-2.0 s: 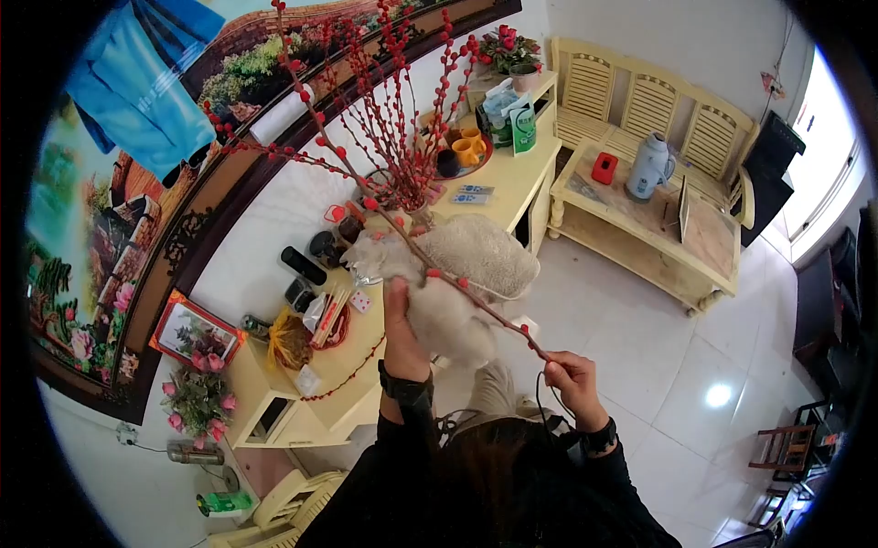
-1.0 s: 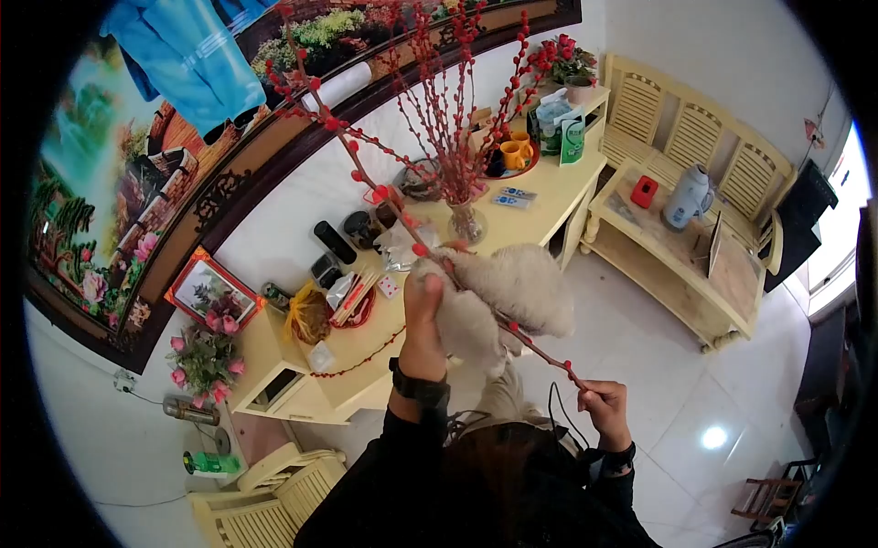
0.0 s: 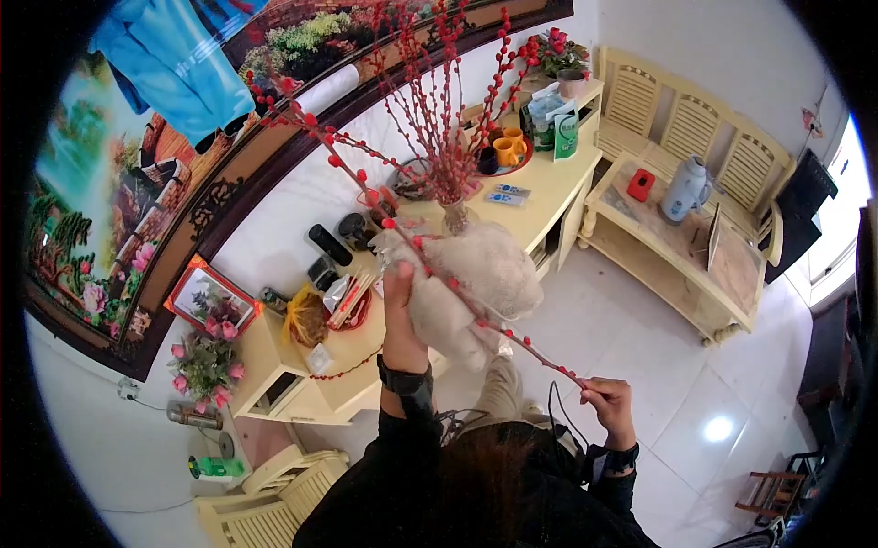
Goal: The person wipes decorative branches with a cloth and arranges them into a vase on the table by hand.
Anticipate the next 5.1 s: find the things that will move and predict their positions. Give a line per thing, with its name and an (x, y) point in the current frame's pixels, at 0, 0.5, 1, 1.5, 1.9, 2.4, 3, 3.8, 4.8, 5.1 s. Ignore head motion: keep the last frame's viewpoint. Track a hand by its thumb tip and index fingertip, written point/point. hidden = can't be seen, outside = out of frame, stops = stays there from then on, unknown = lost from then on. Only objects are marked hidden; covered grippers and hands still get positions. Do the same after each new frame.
beige cloth: (469, 285) (471, 277) (456, 273) (467, 292) (428, 268) (371, 266) (402, 272) (362, 312) (338, 281) (331, 288)
long red-budded branch: (409, 242) (386, 225) (389, 213) (378, 225) (377, 225) (342, 251) (385, 266) (388, 338) (399, 257) (394, 262)
left hand: (401, 260)/(421, 234) (424, 262)/(432, 237) (403, 258)/(416, 224) (420, 247)/(428, 238) (365, 253)/(392, 231) (341, 256)/(345, 235) (341, 260)/(364, 244) (300, 296)/(310, 279) (279, 289)/(296, 256) (295, 276)/(293, 248)
right hand: (581, 392)/(579, 382) (586, 387)/(585, 384) (586, 387)/(584, 383) (576, 378)/(576, 376) (571, 364)/(569, 364) (562, 351)/(561, 351) (580, 347)/(579, 340) (584, 379)/(583, 374) (613, 369)/(610, 368) (619, 370)/(617, 367)

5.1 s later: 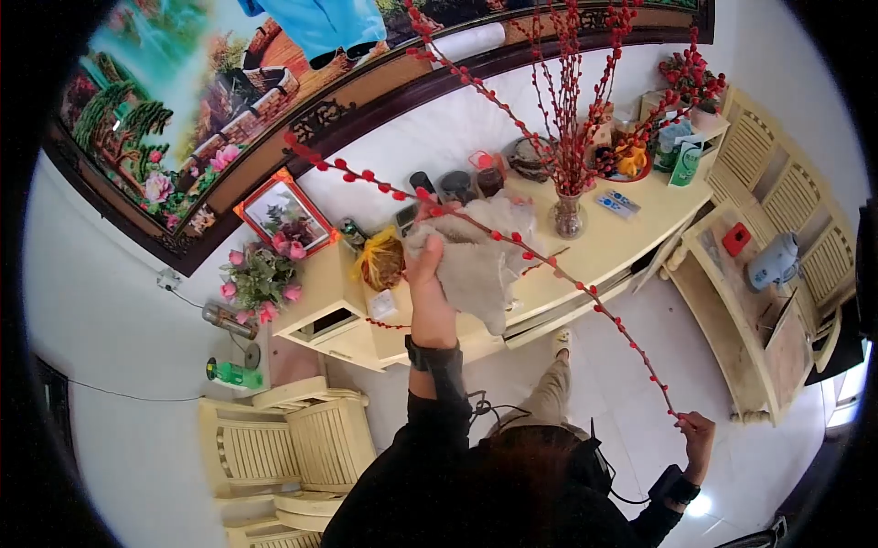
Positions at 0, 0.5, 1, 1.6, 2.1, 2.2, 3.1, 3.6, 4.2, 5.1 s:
beige cloth: (469, 260) (497, 250) (574, 296) (645, 323) (603, 336) (582, 329) (551, 332) (422, 294) (397, 261) (400, 245)
long red-budded branch: (508, 240) (551, 248) (553, 167) (564, 159) (707, 208) (714, 203) (444, 204) (395, 174) (368, 127) (323, 194)
left hand: (436, 236)/(431, 200) (442, 223)/(458, 211) (534, 261)/(562, 252) (625, 314)/(634, 299) (582, 315)/(599, 310) (556, 309)/(571, 306) (542, 337)/(546, 313) (424, 293)/(425, 271) (394, 262)/(398, 236) (389, 245)/(376, 231)
right hand: (678, 422)/(677, 418) (701, 409)/(699, 406) (675, 368)/(670, 364) (641, 358)/(636, 353) (691, 372)/(685, 365) (695, 372)/(690, 365) (571, 347)/(566, 345) (458, 313)/(456, 307) (440, 281)/(436, 282) (472, 282)/(473, 286)

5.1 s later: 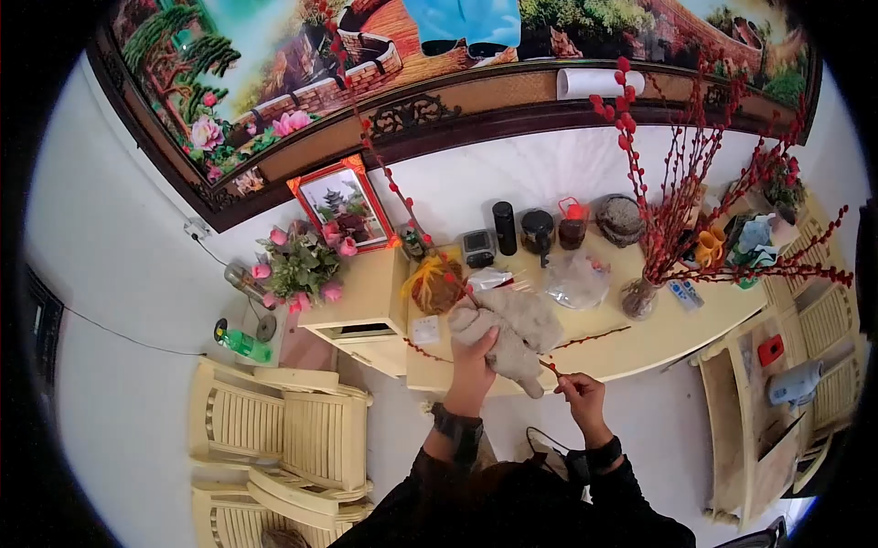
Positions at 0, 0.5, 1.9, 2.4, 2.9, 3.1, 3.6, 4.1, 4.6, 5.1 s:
beige cloth: (508, 333) (511, 332) (558, 310) (576, 337) (553, 313) (567, 341) (545, 339) (532, 354) (559, 348) (546, 332)
long red-budded branch: (414, 222) (445, 201) (490, 243) (530, 186) (499, 311) (494, 308) (529, 310) (469, 298) (519, 288) (513, 286)
left hand: (497, 332)/(479, 303) (485, 340)/(488, 304) (531, 304)/(531, 281) (565, 339)/(566, 307) (518, 327)/(524, 293) (529, 347)/(531, 306) (502, 333)/(520, 300) (513, 351)/(507, 310) (518, 351)/(534, 321) (510, 330)/(512, 296)
right hand: (560, 380)/(558, 381) (577, 387)/(572, 385) (601, 401)/(633, 373) (596, 367)/(608, 361) (610, 406)/(613, 401) (609, 412)/(611, 407) (602, 417)/(600, 416) (581, 420)/(579, 415) (596, 407)/(596, 393) (600, 412)/(597, 402)

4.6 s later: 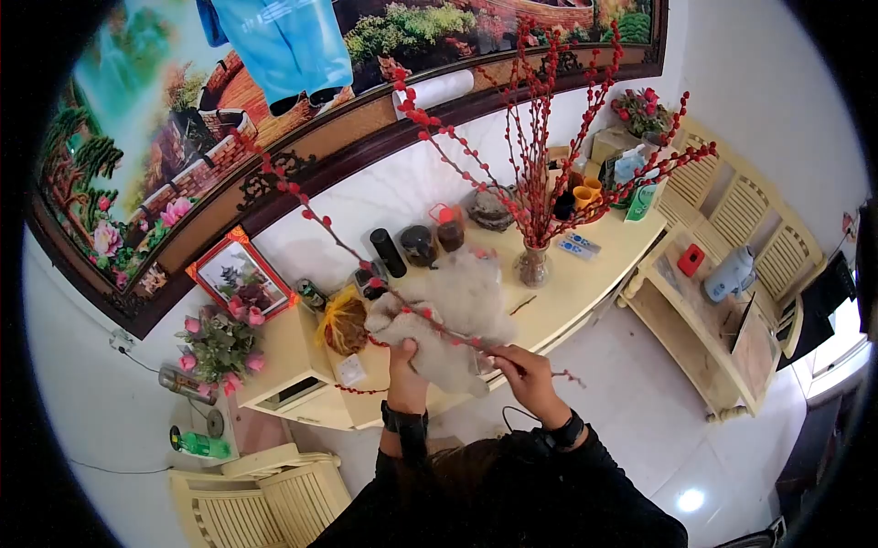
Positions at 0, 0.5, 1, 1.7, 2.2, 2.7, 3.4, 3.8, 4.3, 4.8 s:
beige cloth: (442, 323) (419, 312) (430, 313) (394, 317) (351, 308) (336, 312) (407, 329) (385, 326) (397, 325) (398, 333)
long red-budded branch: (384, 285) (381, 287) (392, 290) (408, 323) (411, 314) (421, 363) (396, 317) (377, 322) (389, 320) (398, 333)
left hand: (403, 337)/(412, 310) (384, 319)/(381, 294) (386, 324)/(389, 304) (359, 309)/(365, 286) (304, 318)/(319, 285) (307, 316)/(308, 295) (384, 328)/(378, 306) (365, 316)/(355, 297) (374, 306)/(371, 293) (380, 320)/(369, 307)
right hand: (498, 360)/(492, 349) (508, 365)/(501, 357) (518, 366)/(513, 357) (531, 375)/(528, 368) (537, 379)/(531, 375) (529, 386)/(526, 379) (465, 362)/(457, 360) (441, 358)/(431, 367) (456, 344)/(439, 356) (465, 344)/(452, 351)

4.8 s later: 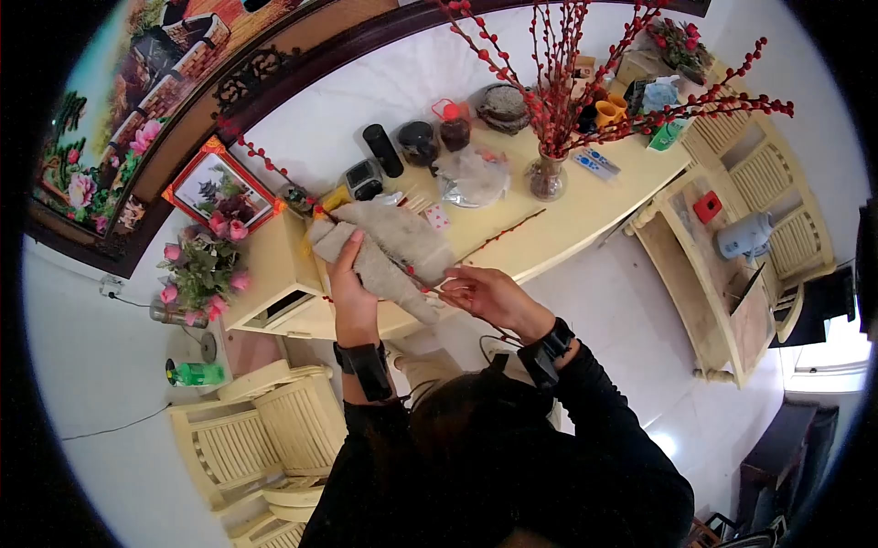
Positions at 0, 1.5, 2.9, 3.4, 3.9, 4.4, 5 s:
beige cloth: (384, 252) (322, 299) (274, 316) (365, 271) (381, 282) (395, 275) (353, 255)
long red-budded branch: (384, 252) (391, 298) (313, 306) (394, 275) (441, 276) (438, 296) (432, 252)
left hand: (361, 238)/(349, 220) (282, 297)/(287, 288) (243, 326)/(245, 317) (329, 274)/(339, 257) (336, 289)/(355, 261) (361, 269)/(369, 246) (306, 273)/(330, 234)
right hand: (466, 268)/(449, 275) (556, 167)/(553, 168) (462, 275)/(469, 243) (434, 296)/(429, 266) (524, 306)/(518, 297) (560, 327)/(555, 321) (578, 331)/(574, 327)

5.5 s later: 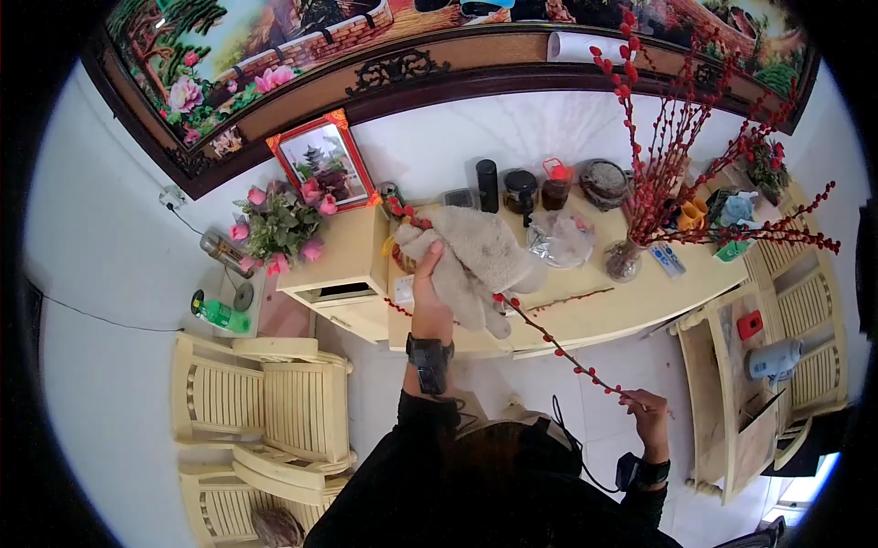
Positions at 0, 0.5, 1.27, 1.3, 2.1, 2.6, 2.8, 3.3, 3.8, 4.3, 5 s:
beige cloth: (464, 260) (460, 253) (415, 255) (414, 255) (375, 264) (376, 259) (377, 262) (369, 292) (319, 392) (310, 379) (335, 365)
long red-budded branch: (519, 310) (520, 306) (498, 322) (498, 322) (492, 332) (489, 320) (489, 317) (542, 250) (481, 312) (479, 318) (462, 310)
left hand: (430, 242)/(448, 225) (398, 254)/(429, 226) (370, 241)/(392, 222) (370, 243)/(390, 222) (338, 259)/(353, 239) (331, 266)/(353, 243) (330, 267)/(352, 244) (324, 294)/(342, 276) (285, 391)/(292, 384) (284, 376)/(283, 372) (300, 355)/(308, 352)
right hand: (626, 400)/(623, 396) (621, 403)/(618, 399) (608, 396)/(606, 392) (608, 396)/(605, 392) (608, 397)/(605, 394) (604, 396)/(601, 393) (603, 397)/(601, 394) (602, 353)/(602, 349) (511, 310)/(509, 310) stops

